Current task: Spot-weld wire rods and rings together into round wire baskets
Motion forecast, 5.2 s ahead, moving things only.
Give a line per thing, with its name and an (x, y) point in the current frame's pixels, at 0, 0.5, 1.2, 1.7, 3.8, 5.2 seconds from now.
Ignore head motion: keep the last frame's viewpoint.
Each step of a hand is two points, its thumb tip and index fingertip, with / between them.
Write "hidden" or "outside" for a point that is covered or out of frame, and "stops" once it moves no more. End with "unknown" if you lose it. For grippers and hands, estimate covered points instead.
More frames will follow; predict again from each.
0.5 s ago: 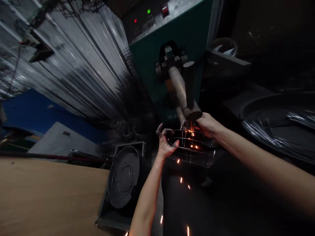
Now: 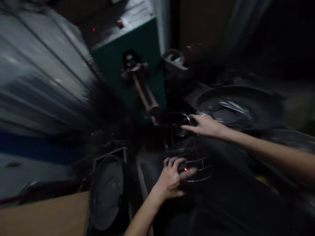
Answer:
round wire basket with arched hoops: (188, 156) (191, 162) (198, 170) (193, 173) (164, 135) (160, 135)
left hand: (184, 187)/(187, 166) (189, 159)/(179, 153) (197, 147)/(195, 148) (174, 135)/(177, 143) (162, 140)/(150, 127) (153, 138)/(141, 128)
right hand: (182, 126)/(186, 125) (182, 130)/(177, 128) (177, 132)/(168, 130) (175, 129)/(166, 125) unknown

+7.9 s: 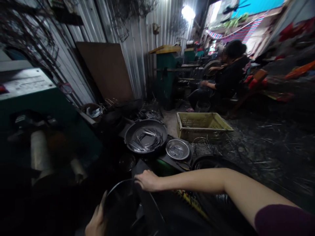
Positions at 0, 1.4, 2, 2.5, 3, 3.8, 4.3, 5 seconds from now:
round wire basket with arched hoops: (125, 206) outside outside outside outside outside outside outside
left hand: (106, 209)/(106, 191) outside outside (102, 209)/(107, 196) (94, 214)/(101, 196) (66, 213)/(75, 203) (66, 206)/(73, 200) (65, 207)/(69, 207)
right hand: (136, 182)/(136, 180) (123, 195)/(113, 194) (125, 193)/(120, 191) (131, 189)/(129, 188) (119, 188)/(111, 183) (99, 181)/(90, 183) (95, 181)/(90, 180) (85, 186)/(92, 183)

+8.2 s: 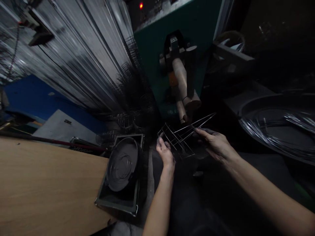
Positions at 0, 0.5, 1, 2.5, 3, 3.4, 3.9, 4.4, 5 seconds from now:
round wire basket with arched hoops: (180, 138) (178, 139) (175, 136) (186, 152) (180, 147) (178, 143) (175, 139) stops
left hand: (160, 136)/(163, 133) (158, 134)/(161, 131) (154, 131)/(158, 129) (166, 146)/(170, 150) (161, 144)/(165, 146) (157, 143)/(162, 145) (156, 138)/(161, 140) (156, 132)/(162, 136) (156, 131)/(160, 131)
right hand: (193, 129)/(196, 129) (194, 128)/(196, 128) (203, 133)/(205, 136) unknown

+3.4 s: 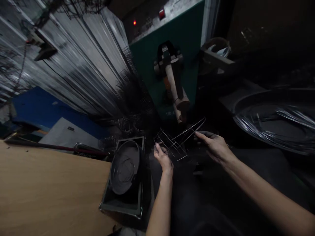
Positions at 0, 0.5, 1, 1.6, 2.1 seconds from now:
round wire basket with arched hoops: (175, 141) (172, 138) (173, 138) (174, 137) (170, 134)
left hand: (156, 143)/(161, 145) (154, 138)/(160, 140) (154, 132)/(160, 136) (154, 132)/(159, 131) (153, 131)/(157, 130)
right hand: (192, 131)/(195, 133) (186, 130)/(189, 130) (185, 127)/(189, 127) (197, 129)/(197, 128) (203, 131)/(204, 129)

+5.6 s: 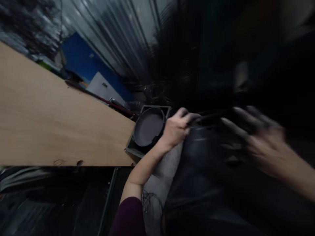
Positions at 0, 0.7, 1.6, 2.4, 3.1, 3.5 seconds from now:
round wire basket frame: (208, 122) (269, 151) outside (279, 153) (283, 99) (276, 92)
short wire rod: hidden hidden outside (276, 119) (267, 94) (271, 95)
left hand: (196, 119)/(196, 117) (234, 148)/(238, 132) outside (245, 152)/(240, 128) (252, 113)/(241, 86) (250, 106)/(238, 77)
right hand: (234, 142)/(229, 120) outside unknown

